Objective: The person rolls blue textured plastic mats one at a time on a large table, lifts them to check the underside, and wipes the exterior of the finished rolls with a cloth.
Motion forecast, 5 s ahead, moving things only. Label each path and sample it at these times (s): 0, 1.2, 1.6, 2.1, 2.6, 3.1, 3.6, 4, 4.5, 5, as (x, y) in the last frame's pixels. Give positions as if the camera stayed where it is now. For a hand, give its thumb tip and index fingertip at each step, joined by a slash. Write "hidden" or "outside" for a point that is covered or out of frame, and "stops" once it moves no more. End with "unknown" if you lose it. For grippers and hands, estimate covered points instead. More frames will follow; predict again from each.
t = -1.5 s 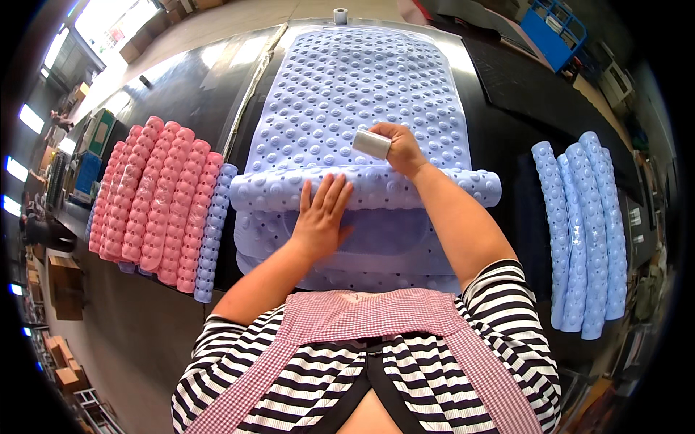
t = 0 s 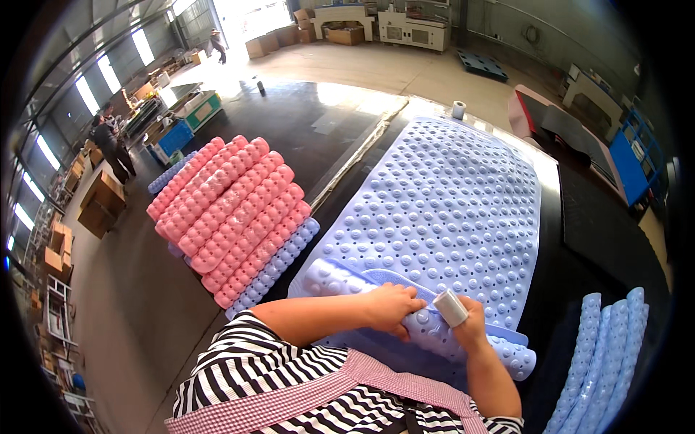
blue textured bath mat roll: (418, 318) (456, 220) (462, 216) (463, 243) (561, 353) hidden hidden hidden hidden hidden
small roll of clear wrapping film: (451, 308) (466, 228) (464, 291) (499, 393) (510, 400) stops
left hand: (404, 336)/(425, 299) (441, 237)/(458, 195) (443, 224)/(457, 194) (466, 262)/(467, 242) (559, 354)/(559, 340) unknown
right hand: (447, 309)/(439, 305) (466, 225)/(462, 218) (460, 293)/(456, 285) (505, 396)/(507, 394) outside/(507, 414) outside unknown

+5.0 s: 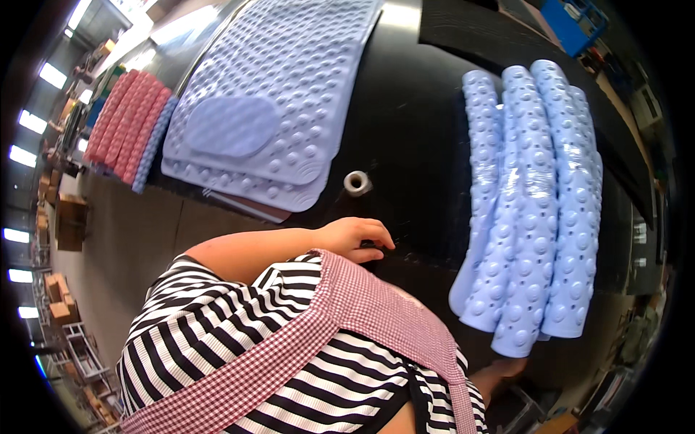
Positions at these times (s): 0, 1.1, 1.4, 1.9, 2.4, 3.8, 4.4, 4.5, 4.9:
white cloth: hidden (307, 222) (307, 222) (307, 222) (263, 265) (314, 281) (359, 269) (366, 262) (471, 282)
left hand: (376, 259)/(388, 250) (259, 320)/(256, 314) (259, 321)/(257, 317) (251, 324)/(249, 318) (253, 300)/(249, 293) (298, 259)/(295, 247) (410, 238)/(421, 228) (425, 246)/(447, 231) (445, 280)/(500, 250)
right hand: (522, 346)/(523, 344) (313, 262)/(317, 258) (311, 251)/(315, 244) (323, 238)/(324, 228) (267, 257)/(268, 252) (309, 265)/(312, 258) (413, 246)/(411, 230) (428, 253)/(431, 231) (505, 270)/(497, 266)

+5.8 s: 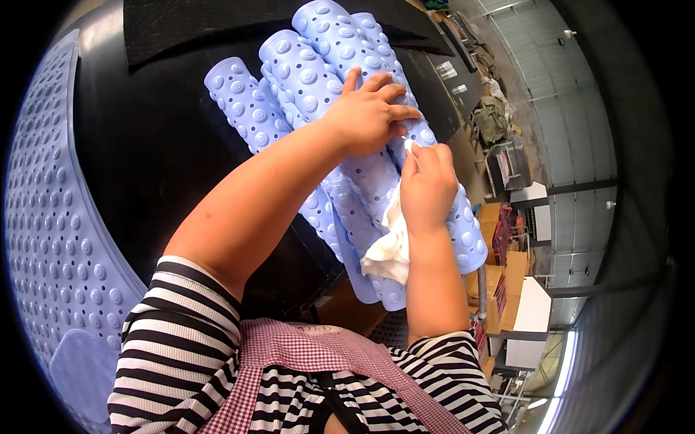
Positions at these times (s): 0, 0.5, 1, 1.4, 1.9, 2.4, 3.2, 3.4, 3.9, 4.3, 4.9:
white cloth: (391, 241) (387, 242) (387, 239) (385, 241) (387, 234) (428, 250) (432, 244) stops
left hand: (396, 128)/(413, 114) (399, 128)/(413, 115) (399, 128)/(414, 115) (398, 127)/(413, 112) (396, 128)/(412, 114) (396, 147)/(411, 109) (385, 144)/(411, 115) (385, 145)/(410, 114) (385, 149)/(409, 115) (378, 144)/(406, 112) (366, 133)/(400, 110)
right hand: (408, 155)/(410, 155) (408, 157)/(411, 156) (408, 158)/(412, 161) (408, 157)/(412, 161) (409, 153)/(414, 156) (473, 206)/(472, 211) (464, 210)/(467, 214) (462, 211)/(466, 215) (460, 215)/(465, 218) (458, 219)/(466, 220) (464, 232)/(465, 228)

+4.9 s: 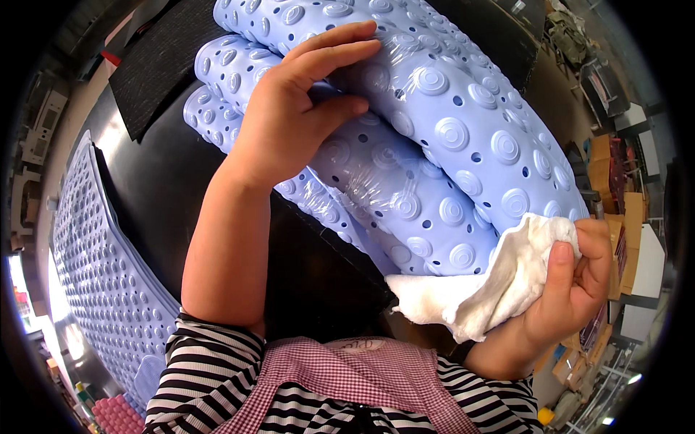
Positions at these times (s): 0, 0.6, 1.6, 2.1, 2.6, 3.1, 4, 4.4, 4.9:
white cloth: (494, 282) (493, 284) (420, 264) (421, 260) (425, 259) (433, 246) (439, 251) (428, 265) (420, 246)
left hand: (355, 106)/(382, 47) (356, 103)/(384, 49) (412, 79)/(421, 42) (418, 81)/(422, 43) (414, 77)/(421, 42) (417, 77)/(423, 40) (413, 74)/(421, 38) (406, 81)/(417, 40) (403, 82)/(411, 39)
right hand: (561, 247)/(564, 237) (555, 252)/(568, 232) (425, 140)/(432, 144) (429, 132)/(437, 134) (433, 117)/(443, 122) (435, 103)/(448, 106) (431, 107)/(440, 110) (452, 154)/(464, 154) (423, 112)/(431, 109)

